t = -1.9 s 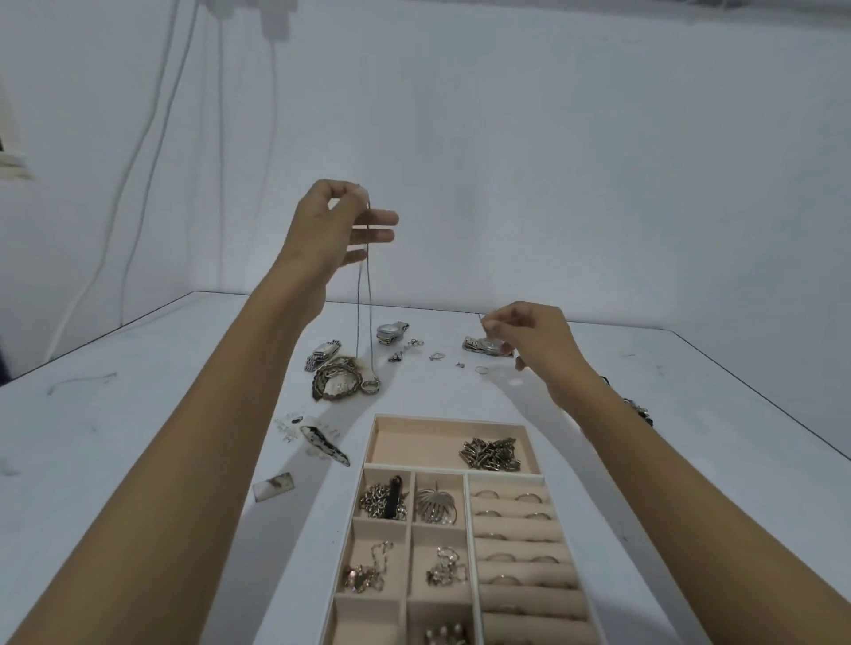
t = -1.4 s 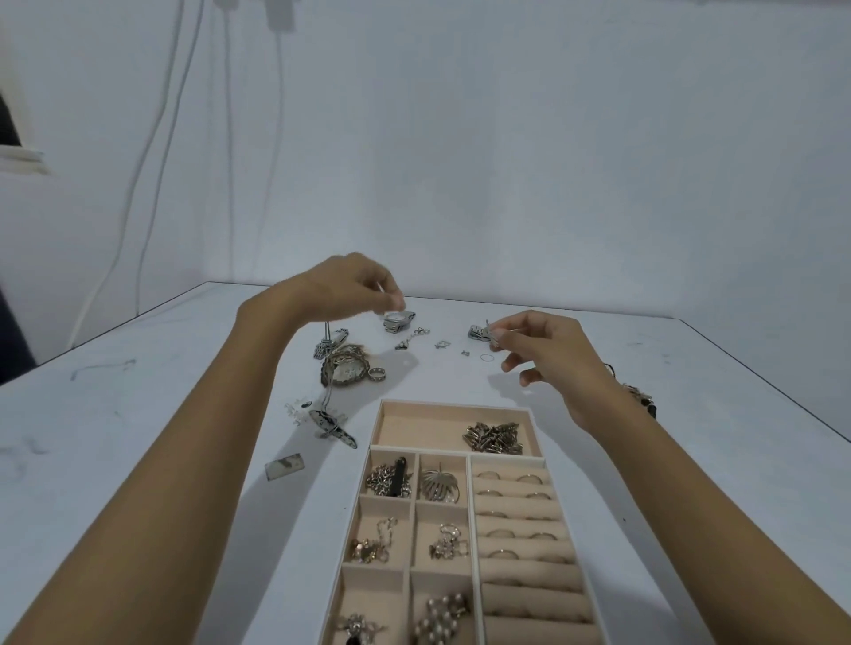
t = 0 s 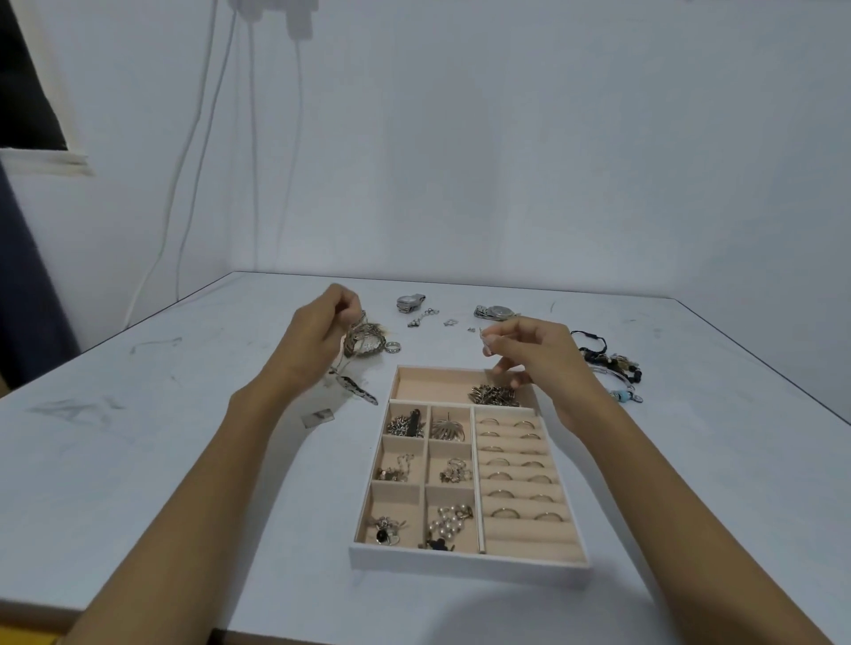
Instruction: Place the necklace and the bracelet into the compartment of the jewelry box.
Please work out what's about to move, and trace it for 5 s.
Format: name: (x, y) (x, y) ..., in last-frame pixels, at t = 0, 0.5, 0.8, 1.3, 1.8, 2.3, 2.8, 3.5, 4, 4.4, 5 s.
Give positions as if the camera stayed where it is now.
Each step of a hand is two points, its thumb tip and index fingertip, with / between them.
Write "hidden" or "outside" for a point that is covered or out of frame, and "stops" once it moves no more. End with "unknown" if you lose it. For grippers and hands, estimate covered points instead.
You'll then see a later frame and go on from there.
thin silver chain necklace: (340, 356) (392, 314) (383, 311) (367, 316) (378, 325) (402, 325) (463, 364) (453, 398) (461, 420) (454, 447) (452, 460)
silver palm leaf earring: (484, 340) (464, 356) (455, 385) (405, 467) (399, 465) stops
left hand: (336, 316)/(351, 321) (396, 241)/(418, 248) (368, 243)/(390, 245) (351, 245)/(370, 244) (367, 252)/(386, 251) (403, 257)/(417, 257) (472, 318)/(490, 324) (468, 316)/(488, 326) (479, 343)/(497, 355) (469, 388)/(482, 407) (465, 418)/(478, 422)
right hand: (489, 340)/(481, 338) (471, 355)/(467, 355) (458, 383)/(458, 385) (396, 450)/(392, 450) (525, 345)/(507, 333) (539, 394)/(532, 372) stops

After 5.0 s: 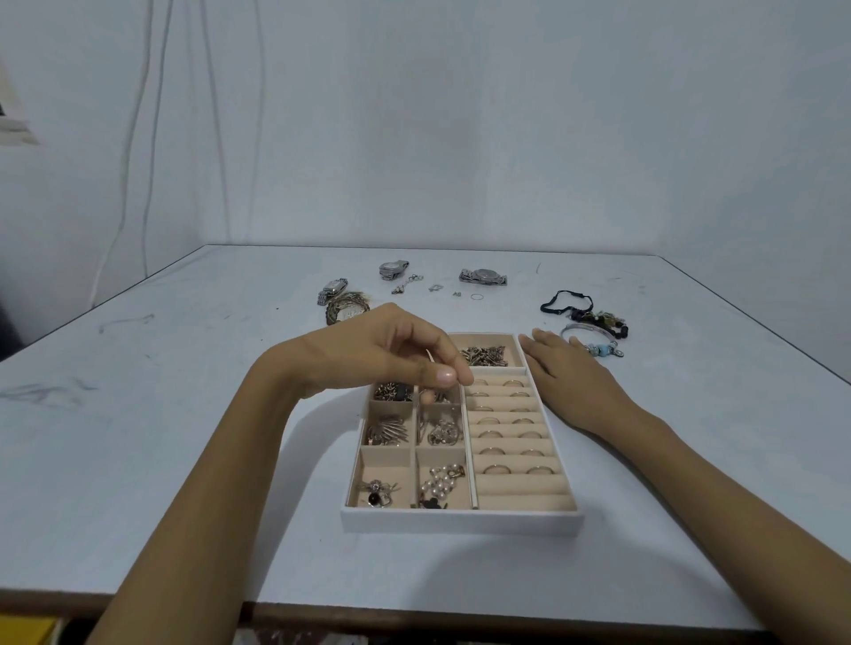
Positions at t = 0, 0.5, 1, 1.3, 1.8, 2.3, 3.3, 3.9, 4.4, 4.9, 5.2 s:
round silver hoop earring: (375, 313) (375, 313) (375, 313) (375, 313) (375, 313) (375, 313) (372, 317) (374, 299) (375, 293) (375, 288) (376, 284)
left hand: (454, 378)/(467, 382) (457, 419)/(465, 396) (449, 391)/(468, 391) (446, 418)/(462, 398) (453, 424)/(469, 391) (452, 418)/(468, 392) (371, 311)/(379, 312) (375, 292)/(376, 295) (383, 286)/(385, 290) (383, 288)/(384, 291) (371, 274)/(372, 283)
right hand: (525, 353)/(517, 332) (526, 353)/(517, 332) (524, 353)/(516, 333) (524, 352)/(516, 333) (524, 352)/(516, 334) (524, 353)/(516, 333) (525, 350)/(514, 333) (500, 304)/(494, 305) (478, 297)/(481, 294) (474, 299)/(482, 295) (470, 288)/(482, 280)

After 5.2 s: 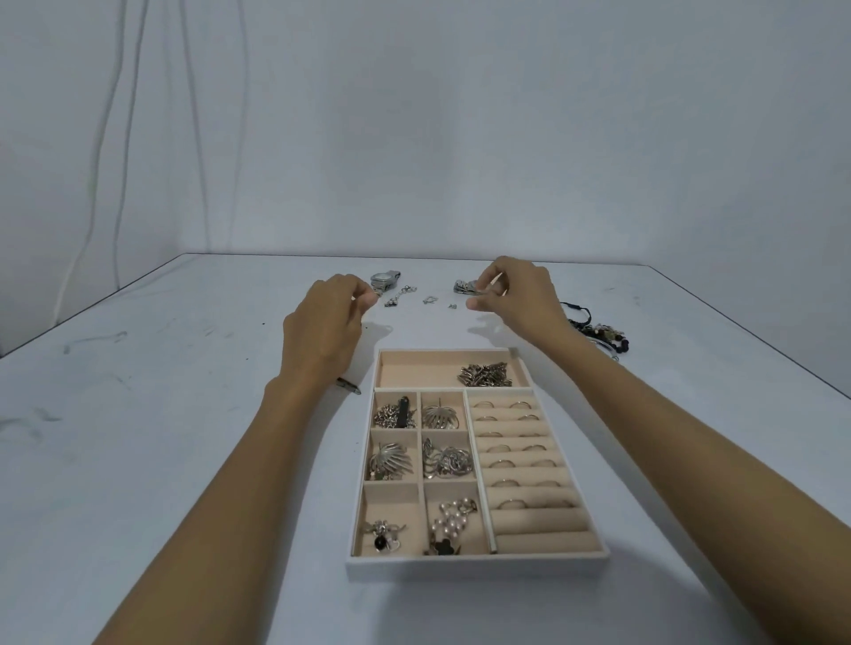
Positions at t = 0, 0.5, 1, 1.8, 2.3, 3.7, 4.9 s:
thin silver ring: (472, 297) (521, 435) (550, 510) (561, 514) stops
round silver hoop earring: (371, 299) (377, 315) (413, 368) (456, 498) (451, 511) (451, 531) (451, 531)
left hand: (366, 288)/(366, 298) (368, 290)/(374, 308) (401, 339)/(414, 356) (458, 463)/(457, 474) (464, 476)/(458, 481) (337, 311)/(346, 302) (416, 297)/(416, 298)
right hand: (468, 302)/(480, 294) (522, 442)/(536, 438) (548, 521)/(573, 531) (568, 502)/(574, 521) (589, 473)/(570, 466) (578, 476)/(565, 415) (471, 309)/(459, 315)

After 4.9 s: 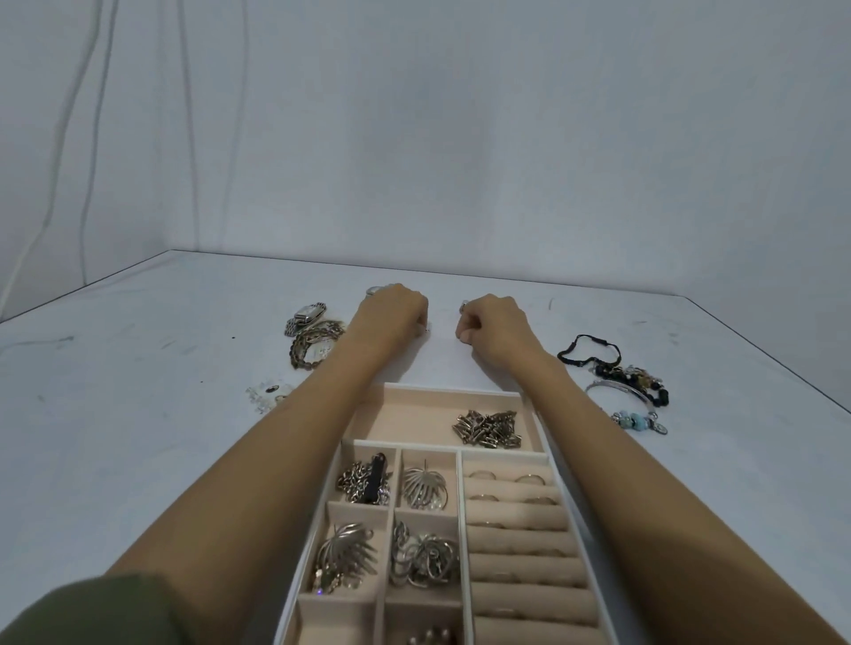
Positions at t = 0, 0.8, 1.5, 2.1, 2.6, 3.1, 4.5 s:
small silver earring: (425, 330) (383, 319) (360, 497) (343, 630) outside outside outside
tiny silver earring: (460, 335) (494, 335) (533, 409) (508, 430) (508, 435) (463, 491) hidden
left hand: (415, 317)/(416, 318) (376, 309)/(384, 307) (356, 475)/(363, 461) (336, 601)/(343, 595) outside/(365, 634) (303, 484)/(304, 428) (299, 482)/(308, 424)
right hand: (478, 335)/(463, 341) (504, 334)/(490, 333) (523, 389)/(520, 377) (502, 402)/(496, 397) (501, 406)/(496, 399) (458, 449)/(462, 441) (552, 399)/(523, 388)

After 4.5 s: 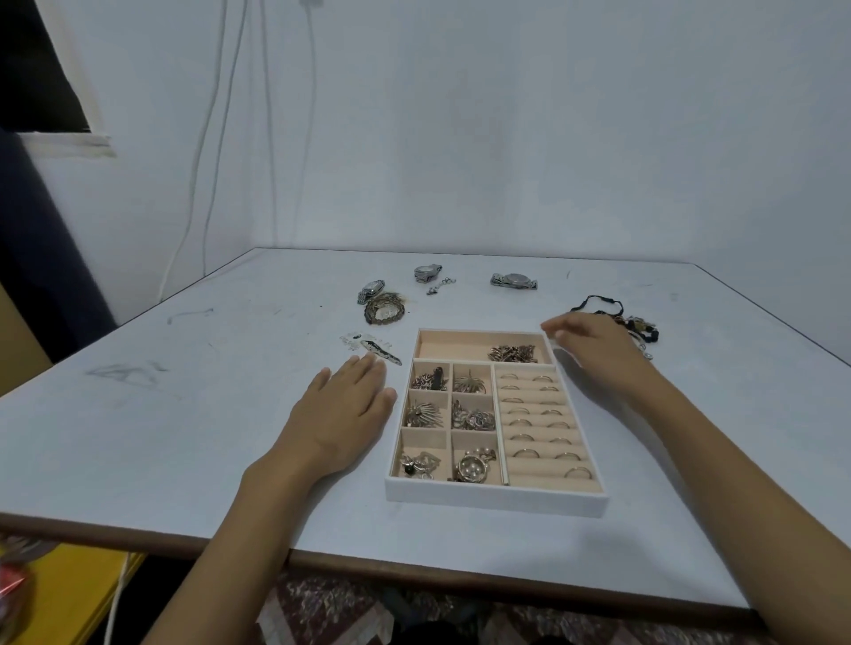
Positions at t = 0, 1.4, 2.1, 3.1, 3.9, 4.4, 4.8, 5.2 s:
bronze chain bracelet: (384, 310) (371, 285) (348, 245) (383, 260) (431, 358) (426, 386) (414, 402) (422, 405)
round silver hoop earring: hidden hidden (375, 296) (485, 290) (486, 350) stops
left hand: (388, 384)/(387, 354) (355, 254)/(356, 261) (339, 220)/(339, 225) (363, 220)/(383, 241) (443, 336)/(456, 313) (446, 359)/(452, 340) (444, 377)/(451, 362) (457, 376)/(446, 364)
right hand: (560, 334)/(538, 329) (567, 341)/(539, 332) (367, 305)/(377, 298) (488, 299)/(485, 295) (482, 352)/(485, 349) (474, 357)/(477, 354) stops

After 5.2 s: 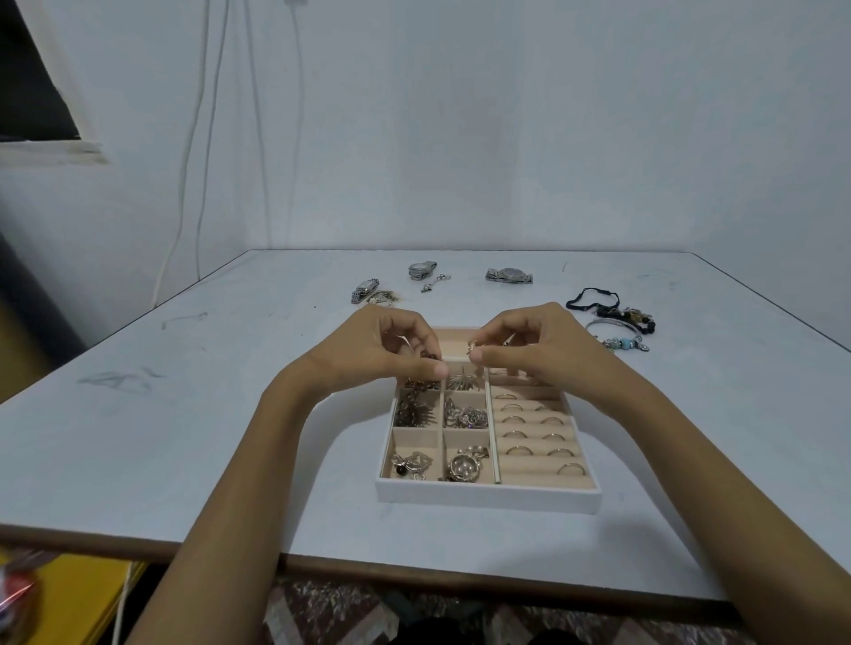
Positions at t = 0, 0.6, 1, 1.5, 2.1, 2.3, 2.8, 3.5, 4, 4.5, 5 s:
round silver hoop earring: (472, 351) (471, 352) (472, 355) (473, 359) (460, 375) (454, 380) stops
left hand: (448, 373)/(437, 362) (443, 383)/(420, 393) (441, 405)/(439, 386) (430, 362)/(436, 358) (391, 357)/(387, 330) (390, 357)/(387, 330) (394, 353)/(391, 340) (371, 308)/(371, 311) (377, 309)/(381, 312) (387, 308)/(376, 308) (387, 307)/(378, 315)
right hand: (466, 353)/(470, 350) (468, 356)/(470, 349) (469, 361)/(469, 353) (468, 363)/(469, 353) (454, 373)/(461, 366) (451, 378)/(453, 374) (454, 375)/(447, 379) (467, 347)/(458, 350) (592, 287)/(568, 274) (628, 316)/(623, 315) (632, 315)/(618, 315)

